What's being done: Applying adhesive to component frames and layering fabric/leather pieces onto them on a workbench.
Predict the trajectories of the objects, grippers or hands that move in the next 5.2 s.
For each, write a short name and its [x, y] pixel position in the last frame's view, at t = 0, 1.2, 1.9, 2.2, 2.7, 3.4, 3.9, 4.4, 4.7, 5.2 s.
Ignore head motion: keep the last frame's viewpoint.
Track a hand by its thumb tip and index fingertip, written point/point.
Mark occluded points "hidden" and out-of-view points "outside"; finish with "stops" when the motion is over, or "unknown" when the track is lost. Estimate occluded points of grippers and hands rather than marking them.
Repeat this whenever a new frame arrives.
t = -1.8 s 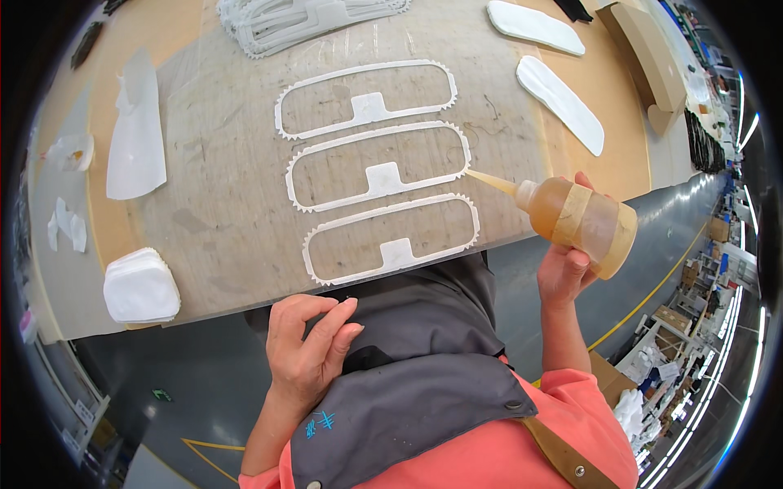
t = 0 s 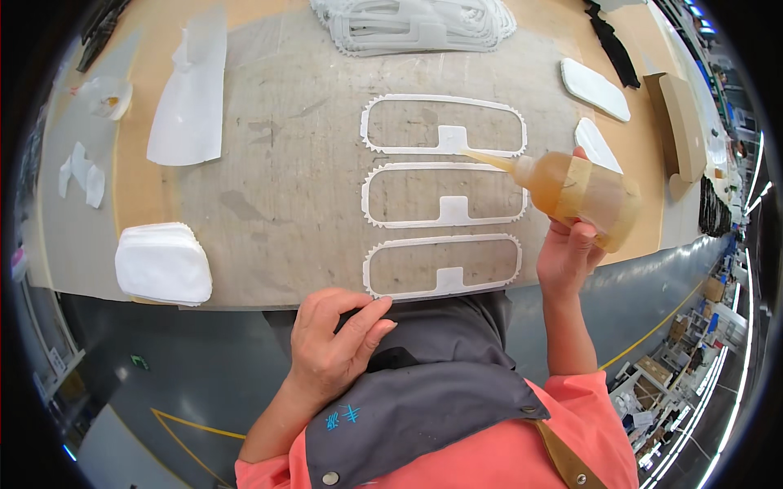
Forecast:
amber glue squeeze bottle: [577, 196] [476, 170] [452, 148] [459, 134] [516, 141] [589, 164] [610, 171] [615, 195] [614, 204] [603, 204]
left hand: [389, 323]/[384, 302] [371, 314]/[364, 293] [364, 307]/[356, 284] [363, 306]/[355, 284] [367, 306]/[361, 284] [376, 307]/[376, 288] [364, 307]/[380, 284] [369, 311]/[385, 291] [373, 315]/[387, 296] [388, 319]/[388, 300]
right hand: [591, 228]/[604, 163] [493, 236]/[542, 124] [461, 234]/[532, 105] [460, 205]/[538, 99] [513, 199]/[574, 110] [576, 201]/[621, 147] [608, 199]/[632, 158] [614, 223]/[638, 181] [616, 232]/[635, 188] [610, 234]/[622, 185]

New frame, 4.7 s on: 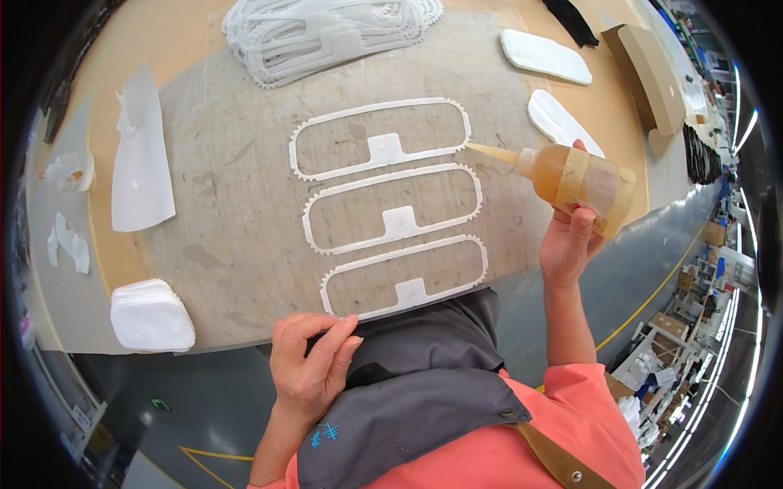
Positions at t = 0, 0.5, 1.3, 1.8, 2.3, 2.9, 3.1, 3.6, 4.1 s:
amber glue squeeze bottle: [579, 183] [564, 186] [479, 160] [636, 158] [646, 174] stops
thin stack of white fabric pieces: [562, 122] [562, 122] [562, 122] [562, 122] [572, 136] [667, 279] [538, 271] [407, 269] [401, 262]
left hand: [345, 337]/[350, 319] [358, 340]/[352, 322] [339, 343]/[339, 328] [361, 348]/[362, 335] [368, 354]/[370, 343] [533, 260]/[531, 225] [427, 280]/[430, 278] [326, 296]/[321, 296] [325, 290]/[317, 295]
right hand: [588, 213]/[606, 157] [581, 217]/[592, 156] [546, 169]/[496, 131] [628, 152]/[641, 153] [607, 156]/[610, 160] [743, 272]/[751, 240] [638, 246]/[637, 229] [496, 248]/[500, 248] [482, 245]/[490, 248]

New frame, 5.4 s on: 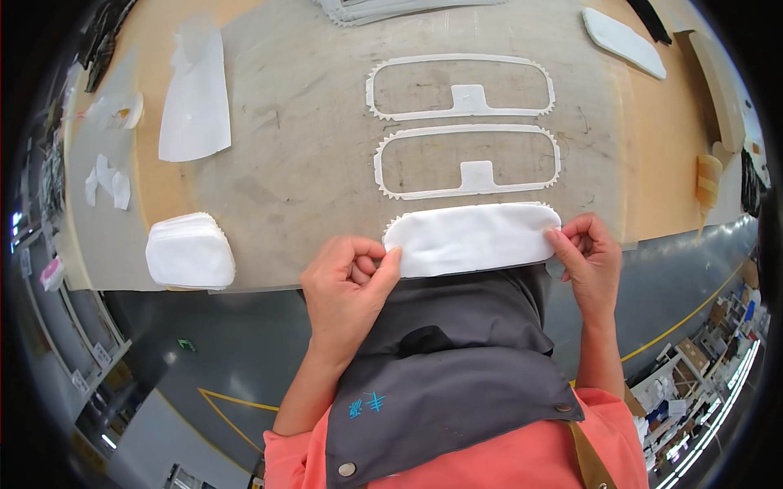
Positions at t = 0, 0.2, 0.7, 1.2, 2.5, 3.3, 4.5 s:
thin stack of white fabric pieces: [472, 238] [468, 237] [461, 239] [459, 222] [506, 170] [539, 216] [467, 149]
left hand: [390, 253]/[378, 256] [389, 251]/[376, 248] [385, 253]/[361, 231] [451, 286]/[442, 222] [405, 313]/[369, 249] [526, 229]/[533, 222] [385, 160]/[374, 168]
right hand: [550, 232]/[562, 237] [549, 233]/[561, 237] [545, 232]/[556, 240] [452, 315]/[473, 221] [514, 202]/[504, 186] [542, 257]/[545, 248] [559, 156]/[563, 165]

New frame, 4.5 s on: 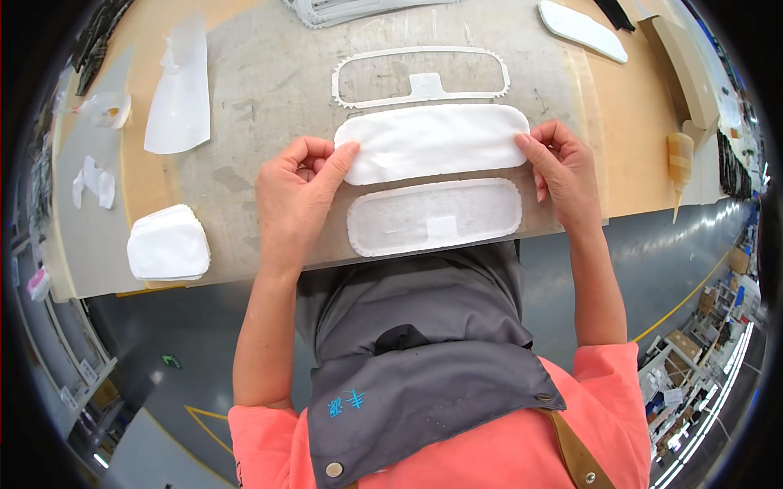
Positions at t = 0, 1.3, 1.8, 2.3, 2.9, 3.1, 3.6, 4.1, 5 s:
thin stack of white fabric pieces: [433, 142] [433, 150] [433, 152] [435, 144] [433, 142] [430, 139] [421, 138] [423, 137] [484, 153]
left hand: [351, 146]/[341, 156] [352, 161]/[338, 170] [352, 163]/[339, 169] [441, 218]/[429, 141] [438, 223]/[408, 138] [443, 211]/[425, 131] [330, 201]/[263, 141] unknown
right hand: [519, 136]/[524, 146] [513, 149]/[527, 159] [514, 150]/[526, 159] [519, 143]/[532, 154] [534, 139]/[553, 123] [431, 223]/[448, 127] [427, 165]/[422, 145] [408, 153]/[408, 148] [484, 179]/[489, 166]

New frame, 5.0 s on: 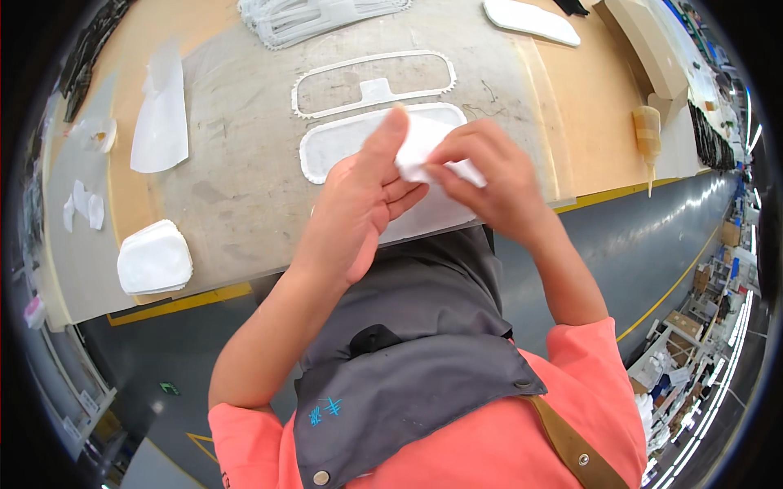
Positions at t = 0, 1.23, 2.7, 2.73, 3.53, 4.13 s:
thin stack of white fabric pieces: [431, 144] [374, 78] [374, 88] stops
left hand: [386, 116]/[423, 134] [306, 92]/[299, 108] [305, 111]/[292, 122] [306, 112]/[292, 122] [306, 111]/[293, 122] [418, 159]/[387, 81]
right hand: [436, 170]/[437, 156] [461, 67]/[469, 80] [455, 84]/[469, 95] [455, 84]/[469, 95] [455, 82]/[469, 93] [460, 79]/[474, 90]

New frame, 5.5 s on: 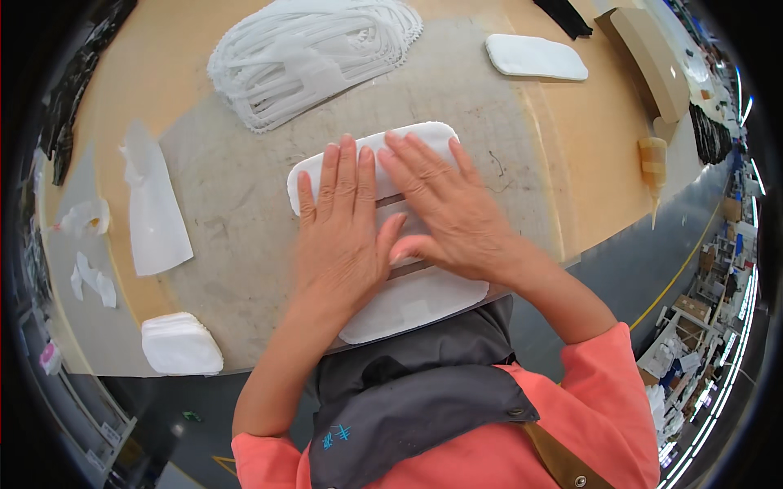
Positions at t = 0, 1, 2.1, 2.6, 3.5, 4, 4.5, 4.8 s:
thin stack of white fabric pieces: [377, 165] [375, 166] [624, 97] [553, 118] [568, 144] stops
left hand: [394, 222]/[357, 156] [290, 233]/[234, 192] [310, 272]/[259, 227] [331, 271]/[285, 219] [377, 329]/[322, 277] [403, 344]/[363, 293] [457, 294]/[452, 256] [448, 313]/[427, 266]
right hand: [392, 251]/[394, 150] [424, 174]/[426, 113] [625, 121]/[622, 111] [566, 160]/[566, 126] [495, 292]/[494, 275] [496, 290]/[492, 289] [495, 290]/[500, 278] [484, 257]/[479, 265]

